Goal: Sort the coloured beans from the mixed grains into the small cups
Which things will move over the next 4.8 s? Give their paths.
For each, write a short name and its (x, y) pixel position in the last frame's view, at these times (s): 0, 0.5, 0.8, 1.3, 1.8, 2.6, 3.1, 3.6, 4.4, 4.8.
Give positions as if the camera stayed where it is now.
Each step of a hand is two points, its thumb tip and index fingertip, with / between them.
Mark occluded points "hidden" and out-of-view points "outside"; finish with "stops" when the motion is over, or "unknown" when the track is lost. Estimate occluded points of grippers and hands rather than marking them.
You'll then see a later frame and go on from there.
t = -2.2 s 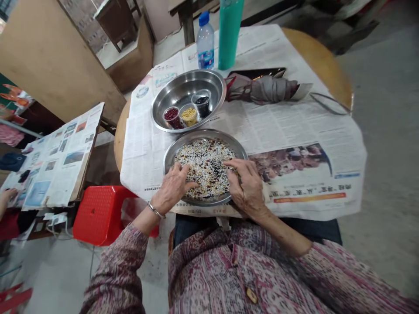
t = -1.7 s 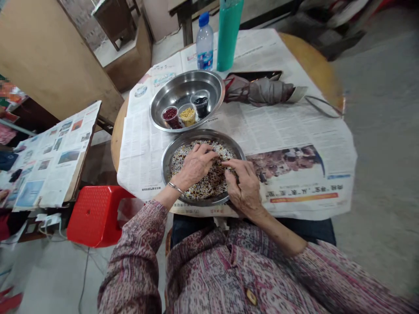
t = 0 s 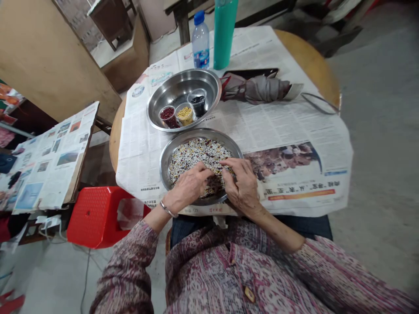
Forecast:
left hand: (206, 180)/(213, 178) (208, 169)/(216, 168) (197, 185)/(203, 187) (196, 165)/(199, 159) (207, 169)/(215, 168) (197, 164)/(193, 154) (209, 174)/(215, 174) (218, 182)/(225, 181) (208, 173)/(213, 168) (183, 173)/(189, 172)

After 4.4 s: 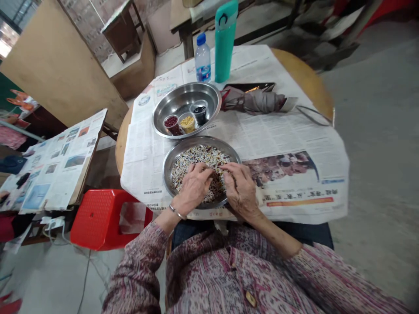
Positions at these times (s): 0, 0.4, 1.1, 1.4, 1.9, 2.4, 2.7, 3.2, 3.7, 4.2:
mixed grains and beans: (200, 166) (201, 172) (204, 173) (199, 168) (204, 174) (199, 171) (196, 173) (201, 176) (199, 171) (199, 177)
left hand: (210, 178)/(215, 173) (186, 177)/(191, 177) (202, 170)/(207, 172) (204, 187)/(207, 190) (203, 167)/(208, 167) (189, 185)/(190, 188) (187, 183)/(186, 187) (191, 185)/(188, 189) (184, 184)/(185, 185) (174, 178)/(177, 170)
right hand: (226, 175)/(218, 168) (224, 175)/(218, 168) (225, 175)/(218, 168) (224, 175)/(217, 169) (224, 175)/(217, 170) (220, 177)/(215, 172) (203, 174)/(198, 169) (201, 169)/(199, 174) (203, 187)/(199, 191) (200, 165)/(197, 163)

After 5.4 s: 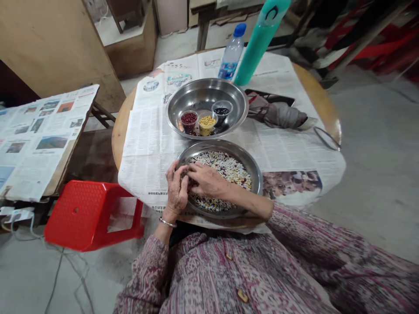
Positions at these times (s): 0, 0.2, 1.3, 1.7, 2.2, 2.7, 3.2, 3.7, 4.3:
mixed grains and beans: (219, 174) (217, 173) (212, 181) (217, 175) (212, 179) (216, 176) (211, 180) (218, 175) (212, 182)
right hand: (190, 185)/(187, 179) (204, 189)/(203, 193) (208, 177)/(203, 173) (195, 200)/(192, 203) (216, 178)/(213, 169) (207, 204)/(201, 206) (213, 177)/(211, 168) (199, 192)/(192, 195) (208, 176)/(204, 178)

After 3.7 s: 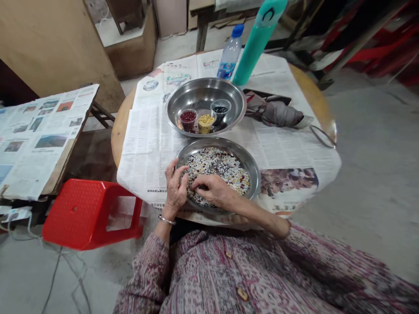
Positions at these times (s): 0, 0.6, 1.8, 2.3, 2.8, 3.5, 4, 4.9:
mixed grains and beans: (216, 172) (211, 179) (215, 171) (210, 181) (214, 176) (216, 175) (213, 180) (212, 182)
left hand: (185, 175)/(189, 169) (185, 176)/(189, 170) (187, 174)/(187, 174) (187, 174)/(188, 174) (187, 174)/(189, 175) (183, 173)/(182, 162) (184, 173)/(184, 164) (184, 173)/(186, 166)
right hand: (198, 190)/(191, 192) (207, 174)/(202, 175) (198, 188)/(193, 188) (202, 162)/(201, 158) (223, 203)/(222, 209) (186, 182)/(182, 173) (210, 157)/(203, 154) (207, 174)/(197, 175)

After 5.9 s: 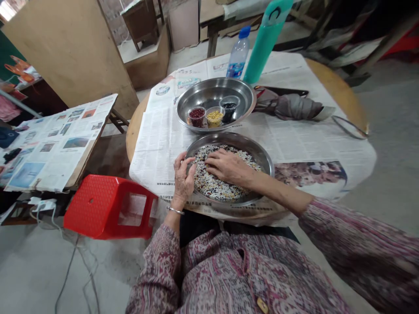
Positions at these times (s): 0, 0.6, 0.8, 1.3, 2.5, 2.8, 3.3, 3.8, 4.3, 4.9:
mixed grains and beans: (222, 174) (220, 173) (222, 173) (226, 167) (224, 176) (221, 174) (221, 174) (225, 173) (219, 171) (224, 171)
left hand: (194, 165)/(196, 161) (194, 165)/(197, 162) (194, 165)/(197, 162) (194, 165)/(197, 162) (194, 166)/(197, 162) (194, 166)/(197, 163) (194, 166)/(197, 162) (194, 165)/(197, 163) (195, 166)/(197, 163) (216, 182)/(214, 166)
right hand: (207, 167)/(206, 167) (223, 173)/(216, 165) (216, 166)/(210, 168) (206, 185)/(203, 189) (203, 164)/(200, 163) (226, 170)/(218, 174) (225, 167)/(219, 170) (209, 170)/(207, 173) (238, 178)/(230, 180) (243, 178)/(234, 173)

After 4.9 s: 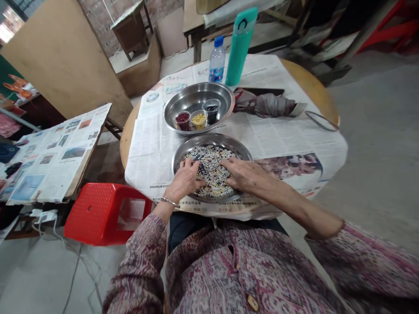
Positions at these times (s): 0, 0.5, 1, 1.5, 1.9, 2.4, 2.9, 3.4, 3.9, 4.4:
left hand: (205, 182)/(203, 167) (211, 167)/(213, 167) (211, 158)/(210, 149) (209, 176)/(212, 162) (212, 174)/(216, 169) (200, 185)/(206, 181) (216, 186)/(219, 184) (222, 173)/(229, 171) (223, 193)/(229, 194) (217, 176)/(224, 176)
right hand: (229, 177)/(222, 172) (220, 166)/(216, 164) (231, 158)/(220, 154) (227, 169)/(220, 168) (222, 173)/(216, 173) (221, 177)/(210, 176) (235, 173)/(227, 174) stops

